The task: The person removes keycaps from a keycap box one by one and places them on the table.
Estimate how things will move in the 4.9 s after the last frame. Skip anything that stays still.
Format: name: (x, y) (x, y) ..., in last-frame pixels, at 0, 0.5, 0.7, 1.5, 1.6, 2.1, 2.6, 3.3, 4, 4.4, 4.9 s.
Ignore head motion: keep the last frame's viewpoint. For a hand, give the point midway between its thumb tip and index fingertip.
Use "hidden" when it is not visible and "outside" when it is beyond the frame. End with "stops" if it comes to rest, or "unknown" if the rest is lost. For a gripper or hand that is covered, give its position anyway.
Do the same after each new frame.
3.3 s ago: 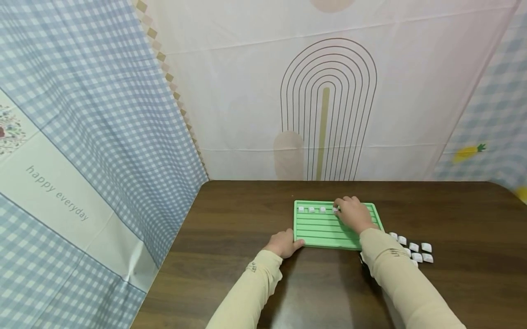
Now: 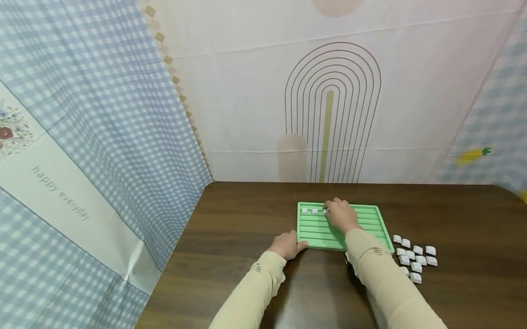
white keycap: (325, 211) (328, 209) (345, 208) (424, 272) stops
white keycap: (315, 211) (315, 211) (315, 211) (315, 211) (315, 211) (315, 211) (315, 211) (314, 211) (359, 211) (426, 248) (428, 268)
right hand: (326, 211) (330, 208) (346, 209) (423, 273) (422, 274) (407, 243) (335, 213) (315, 212) (358, 214) (415, 249) (426, 271)

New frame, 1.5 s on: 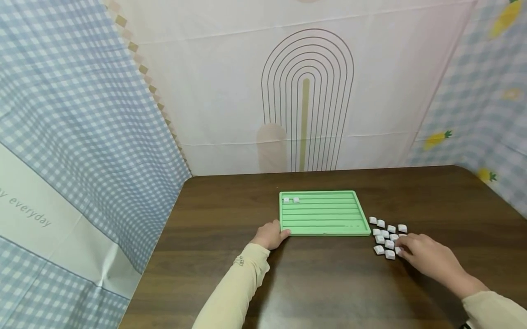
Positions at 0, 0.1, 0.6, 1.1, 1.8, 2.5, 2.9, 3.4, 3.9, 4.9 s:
white keycap: (296, 199) (296, 199) (296, 199) (296, 199) (296, 200) (338, 198) (399, 228) (401, 246) stops
right hand: (397, 251) (396, 252) (382, 225) (315, 201) (297, 201) (337, 201) (389, 230) (399, 249) (363, 218) (287, 199)

